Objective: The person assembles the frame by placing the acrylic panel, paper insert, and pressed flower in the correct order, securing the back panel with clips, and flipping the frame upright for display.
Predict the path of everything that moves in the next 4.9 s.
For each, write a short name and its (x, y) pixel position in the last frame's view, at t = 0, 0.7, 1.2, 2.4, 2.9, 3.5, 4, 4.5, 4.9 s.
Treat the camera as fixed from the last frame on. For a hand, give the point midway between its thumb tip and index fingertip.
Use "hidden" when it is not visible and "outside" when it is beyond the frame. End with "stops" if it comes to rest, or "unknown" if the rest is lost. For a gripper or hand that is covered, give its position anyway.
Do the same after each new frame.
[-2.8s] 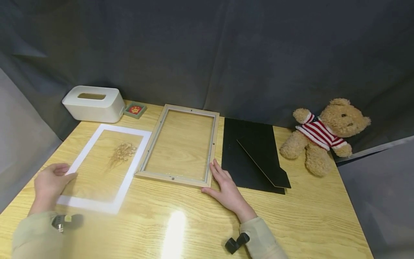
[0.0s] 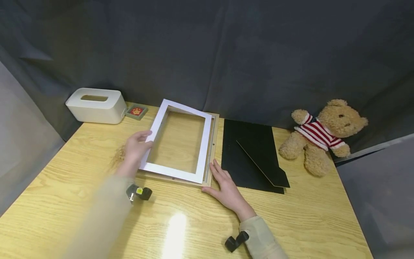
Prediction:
left hand: (159, 139) (165, 142) (163, 147) (152, 162) (141, 157) (121, 159) (123, 159) (126, 164) (126, 164)

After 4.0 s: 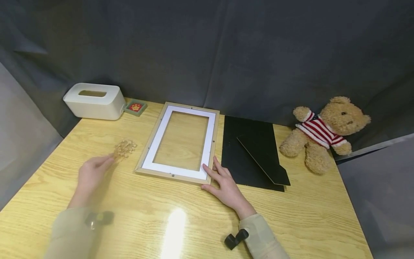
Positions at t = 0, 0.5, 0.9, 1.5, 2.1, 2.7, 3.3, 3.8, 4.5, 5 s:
dried flower bunch: (124, 149) (125, 149) (125, 149) (124, 147) (124, 140) (171, 129) (188, 134) stops
left hand: (121, 157) (124, 161) (125, 161) (125, 161) (126, 153) (172, 142) (190, 144) (193, 146) (157, 142) (120, 150)

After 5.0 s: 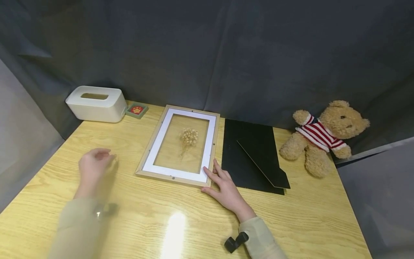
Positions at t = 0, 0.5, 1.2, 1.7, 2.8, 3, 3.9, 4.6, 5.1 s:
small dried flower sprig: (116, 158) (116, 158) (118, 156) (120, 155) (179, 143) (180, 143) (176, 145) stops
left hand: (121, 152) (125, 158) (123, 159) (125, 158) (182, 143) (183, 143) (155, 152) (151, 164) (152, 166)

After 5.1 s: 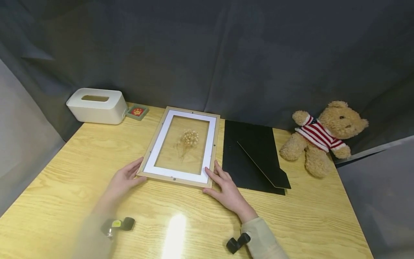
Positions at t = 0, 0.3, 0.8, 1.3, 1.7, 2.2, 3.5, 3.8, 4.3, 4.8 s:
black back panel with stand: (252, 155) (252, 155) (252, 155) (250, 154) (250, 155) (245, 155) (243, 155) (244, 154) (248, 148) (249, 148)
right hand: (211, 178) (219, 173) (275, 158) (285, 164) (281, 165) (274, 162) (274, 160) (274, 159) (279, 159) (283, 160)

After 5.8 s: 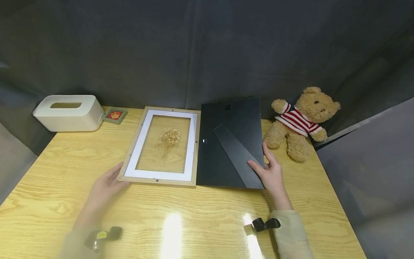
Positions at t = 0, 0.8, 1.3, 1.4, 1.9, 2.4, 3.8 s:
black back panel with stand: (230, 142) (232, 137) (179, 142) (175, 142) (168, 143) stops
right hand: (261, 151) (267, 140) (214, 140) (209, 140) (200, 143) (198, 146) (196, 151)

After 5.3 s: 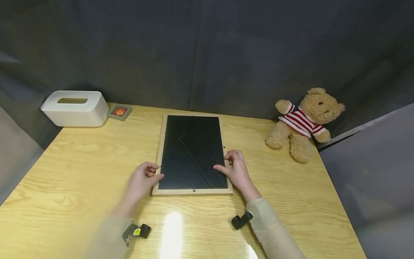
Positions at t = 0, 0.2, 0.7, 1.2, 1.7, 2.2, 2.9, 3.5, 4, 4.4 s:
left hand: (168, 170) (168, 170) (168, 170) (168, 170) (168, 170) (169, 169) (166, 161) stops

